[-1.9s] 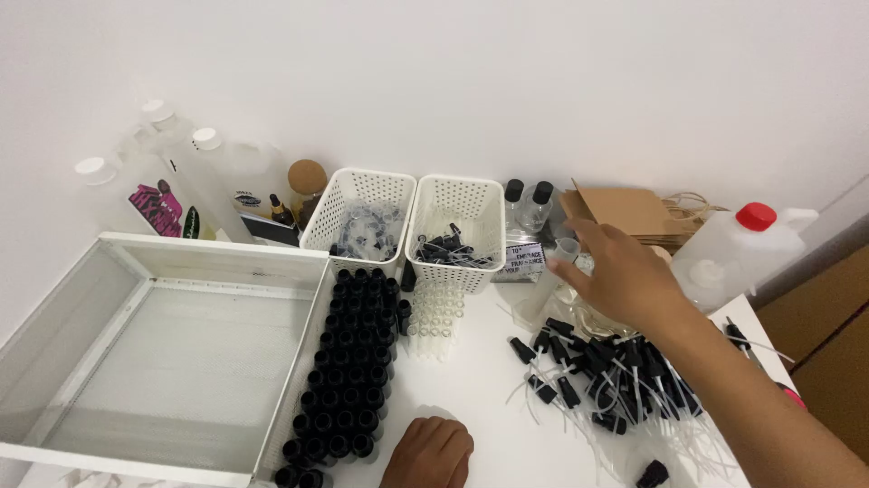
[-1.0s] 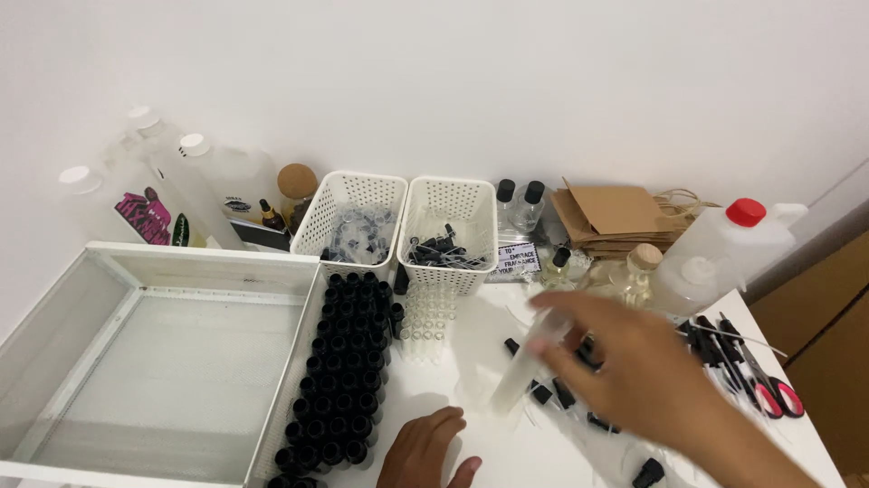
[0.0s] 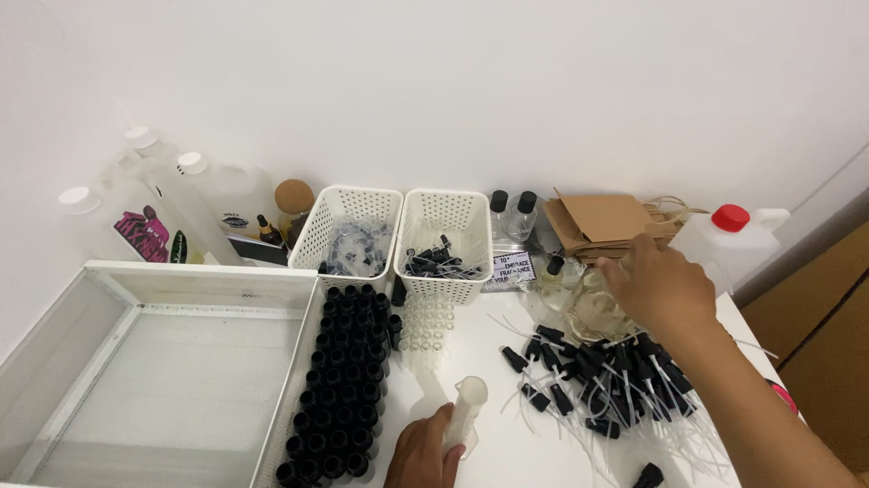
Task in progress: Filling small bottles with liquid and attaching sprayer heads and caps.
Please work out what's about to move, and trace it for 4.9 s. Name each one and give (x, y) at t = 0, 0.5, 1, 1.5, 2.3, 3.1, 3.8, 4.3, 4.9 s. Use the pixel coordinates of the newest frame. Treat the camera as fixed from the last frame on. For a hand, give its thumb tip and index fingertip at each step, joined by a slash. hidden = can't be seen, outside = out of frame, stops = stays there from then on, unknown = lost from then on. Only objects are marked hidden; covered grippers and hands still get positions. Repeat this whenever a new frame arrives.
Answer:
translucent plastic graduated cylinder: (463, 415) (466, 414) (465, 415) (463, 414) (453, 407) (452, 399) stops
square glass bottle of pale liquid: (600, 305) (598, 302) (611, 266) (647, 238) (541, 461) (547, 395) (552, 446) (574, 441) hidden
wooden-topped bottle stopper: (641, 244) (646, 228) (650, 214) (717, 175) (589, 425) (576, 365) (574, 431) (575, 432) hidden
left hand: (458, 448)/(449, 407) (461, 451)/(446, 405) (462, 450)/(448, 406) (461, 450)/(447, 406) (454, 446)/(440, 403) (448, 437)/(438, 394) (506, 473)/(504, 443) (582, 429)/(587, 415) (572, 403)/(571, 392)
right hand: (604, 259)/(636, 271) (608, 262)/(634, 270) (633, 221)/(654, 234) (676, 173)/(707, 181) (550, 425)/(569, 422) (546, 371)/(569, 364) (522, 445)/(568, 418) (519, 424)/(591, 428) (533, 371)/(575, 398)

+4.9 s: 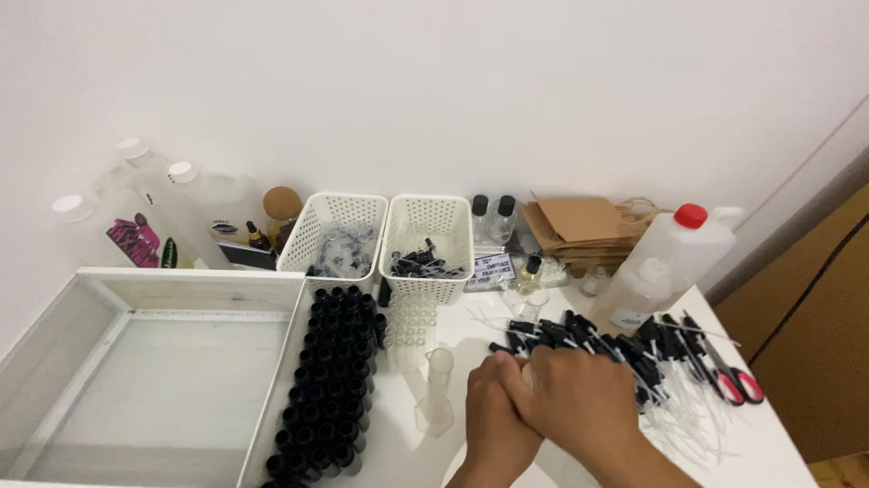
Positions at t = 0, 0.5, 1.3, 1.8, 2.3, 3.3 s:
left hand: (540, 389)/(540, 379) (518, 381)/(513, 397) (518, 346)/(511, 347) (516, 352)/(517, 347) (520, 354)/(512, 354) (530, 338)/(520, 350)
right hand: (502, 359)/(543, 385) (496, 347)/(542, 384) (492, 323)/(530, 344) (489, 343)/(519, 336) (488, 328)/(529, 351) (548, 288)/(555, 315)

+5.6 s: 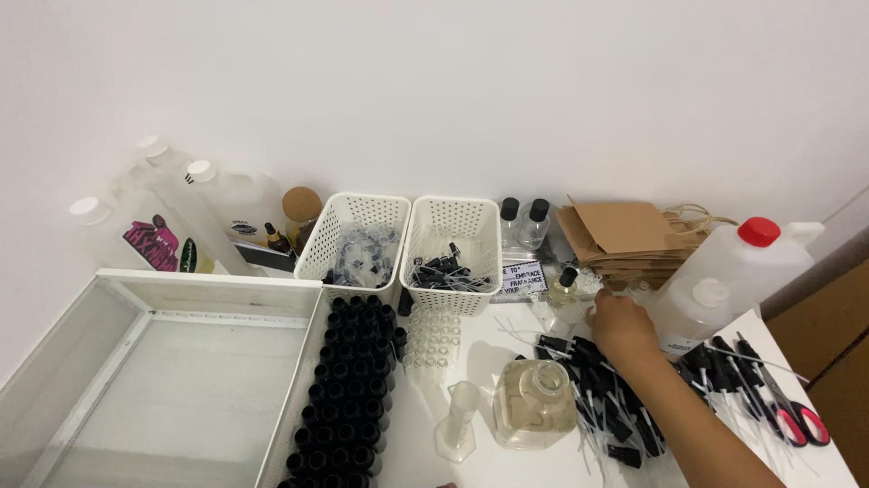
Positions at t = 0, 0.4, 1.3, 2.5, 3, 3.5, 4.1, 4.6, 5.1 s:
square glass bottle of pale liquid: (535, 403) (535, 403) (533, 402) (540, 395) (539, 398) (560, 410) (557, 406) (558, 401) (561, 400)
right hand: (594, 316)/(605, 312) (606, 313)/(611, 310) (515, 443)/(537, 360) (514, 437)/(539, 356) (514, 437)/(535, 370) (531, 452)/(556, 368) (534, 462)/(526, 378) (538, 456)/(517, 381) (544, 456)/(518, 381)

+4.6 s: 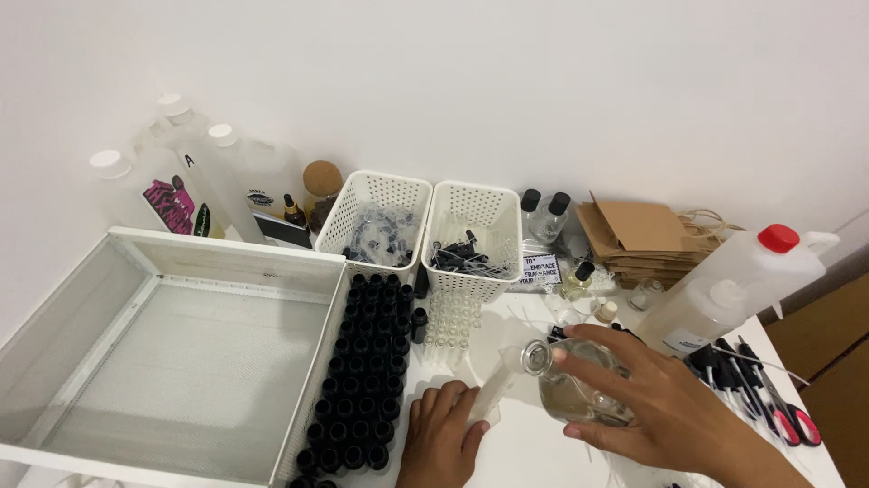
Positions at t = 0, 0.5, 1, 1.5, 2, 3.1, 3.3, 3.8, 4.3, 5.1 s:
right hand: (569, 430)/(558, 356) (576, 430)/(557, 356) (580, 430)/(557, 354) (579, 429)/(558, 356) (581, 428)/(556, 355) stops

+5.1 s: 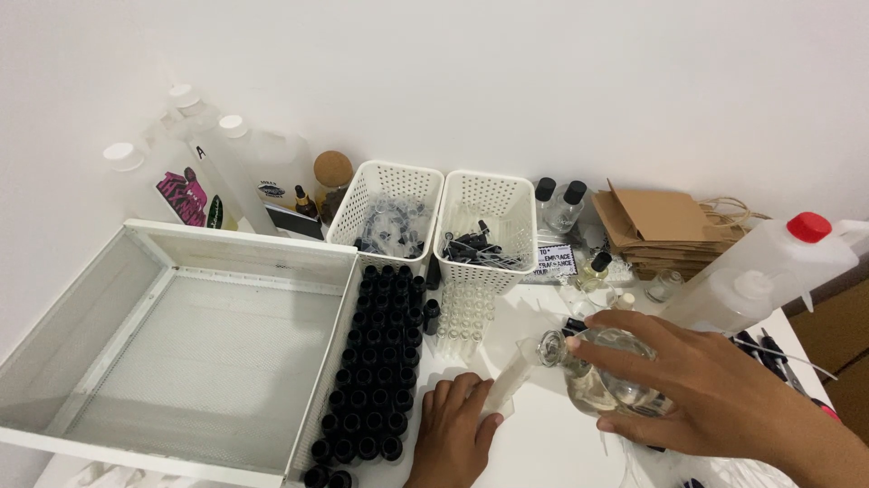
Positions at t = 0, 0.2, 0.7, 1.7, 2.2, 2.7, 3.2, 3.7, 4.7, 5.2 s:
square glass bottle of pale liquid: (607, 371) (607, 371) (608, 371) (603, 375) (594, 392) (570, 394) (572, 377) (571, 369) stops
right hand: (606, 423)/(573, 345) (607, 423)/(573, 345) (605, 421)/(572, 346) (600, 426)/(575, 345) (580, 424)/(604, 343) (564, 424)/(592, 351) (566, 406)/(590, 338) (568, 399)/(599, 326) (550, 471)/(572, 460) outside

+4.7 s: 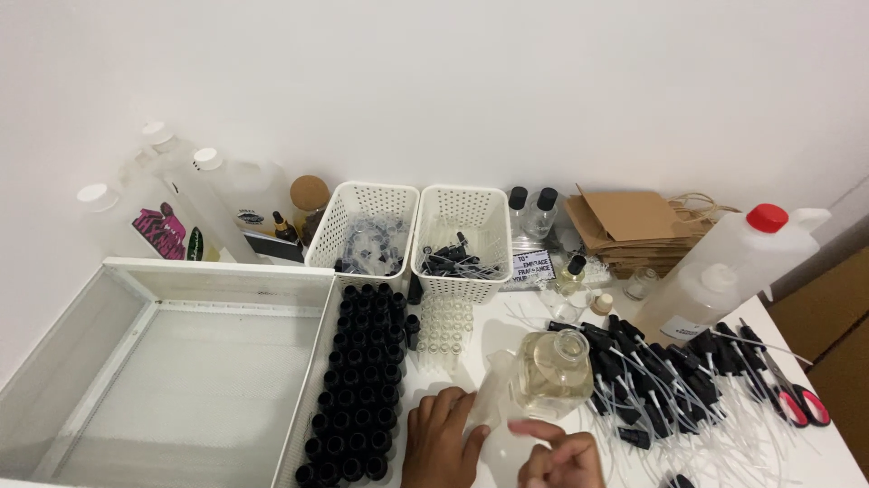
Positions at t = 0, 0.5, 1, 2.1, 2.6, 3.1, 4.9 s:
plastic squeeze wash bottle with curved spout: (691, 304) (691, 304) (695, 305) (731, 286) (734, 438) hidden (644, 437)
right hand: (530, 478)/(553, 466) outside/(865, 363) (702, 322)/(739, 271) (705, 305)/(765, 282) (738, 460)/(816, 401) unknown

